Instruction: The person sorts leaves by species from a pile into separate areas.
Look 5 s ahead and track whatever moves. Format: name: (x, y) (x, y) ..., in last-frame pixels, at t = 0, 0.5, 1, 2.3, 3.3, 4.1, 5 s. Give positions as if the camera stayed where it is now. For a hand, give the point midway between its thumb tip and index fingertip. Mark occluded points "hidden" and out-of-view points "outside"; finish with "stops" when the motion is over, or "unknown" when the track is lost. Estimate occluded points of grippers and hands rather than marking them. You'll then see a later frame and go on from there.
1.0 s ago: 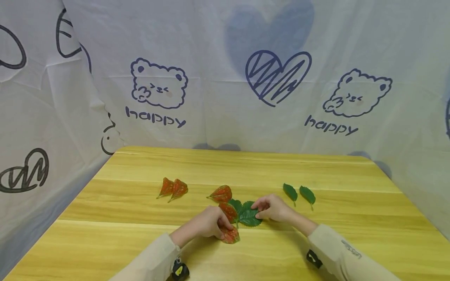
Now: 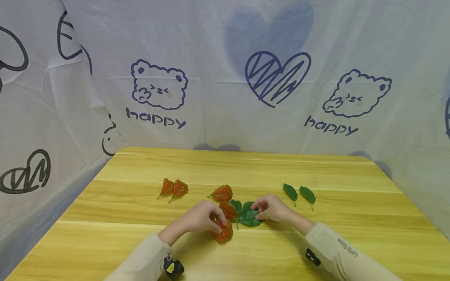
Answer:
red leaf: (224, 231) (209, 210) (194, 190) (187, 193) stops
left hand: (222, 224) (209, 204) (195, 185) (187, 188) (196, 181) (223, 197) (231, 207)

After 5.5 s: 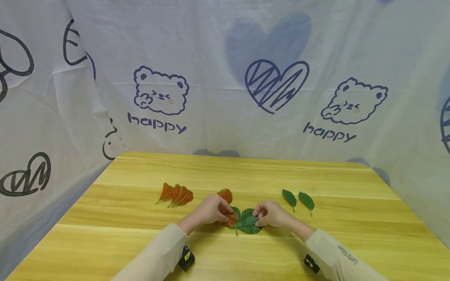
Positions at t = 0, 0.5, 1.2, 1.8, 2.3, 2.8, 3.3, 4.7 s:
broad green leaf: (250, 224) (253, 221) (267, 212) (287, 212) (303, 206) (312, 199) (321, 197) (322, 201)
right hand: (252, 217) (256, 216) (270, 200) (285, 197) (298, 194) (309, 192) (317, 190) (314, 189)

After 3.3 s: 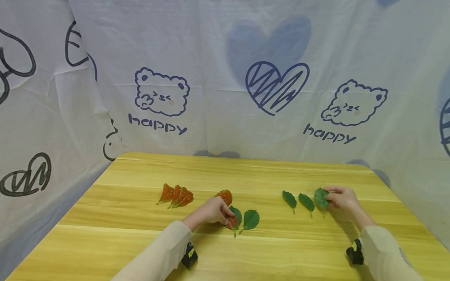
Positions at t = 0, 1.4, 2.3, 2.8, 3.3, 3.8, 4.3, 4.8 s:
right hand: (318, 191) (315, 190) (283, 193) (267, 200) (255, 209) (252, 212) stops

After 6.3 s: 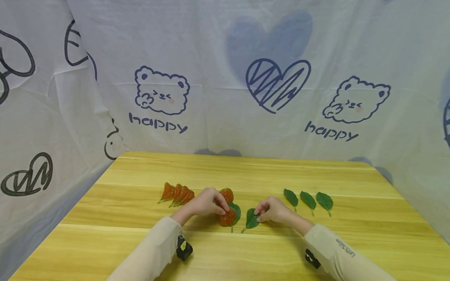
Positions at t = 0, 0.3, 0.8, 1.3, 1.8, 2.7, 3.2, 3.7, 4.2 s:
red leaf: (227, 218) (224, 215) (211, 210) (192, 205) (172, 206) (154, 213) stops
left hand: (225, 209) (224, 207) (210, 204) (191, 200) (172, 200) (155, 209) (153, 199) (165, 185) (187, 181)

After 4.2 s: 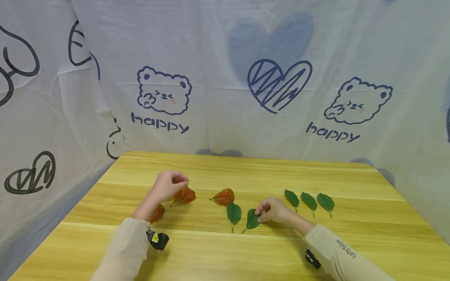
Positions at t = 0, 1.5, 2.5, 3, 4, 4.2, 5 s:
left hand: (188, 180) (228, 190) (226, 194) stops
right hand: (253, 214) (254, 214) (254, 214) (254, 213) (239, 204) (237, 205) (237, 199)

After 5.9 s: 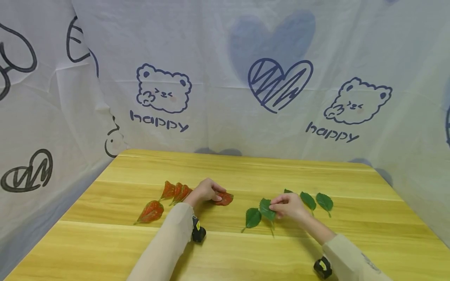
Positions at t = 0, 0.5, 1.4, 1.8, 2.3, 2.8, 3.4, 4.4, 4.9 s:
green leaf: (267, 209) (284, 215) (296, 225) stops
right hand: (266, 203) (283, 208) (295, 219) (294, 212) (274, 202) (258, 205) (253, 211) (251, 215) (251, 215)

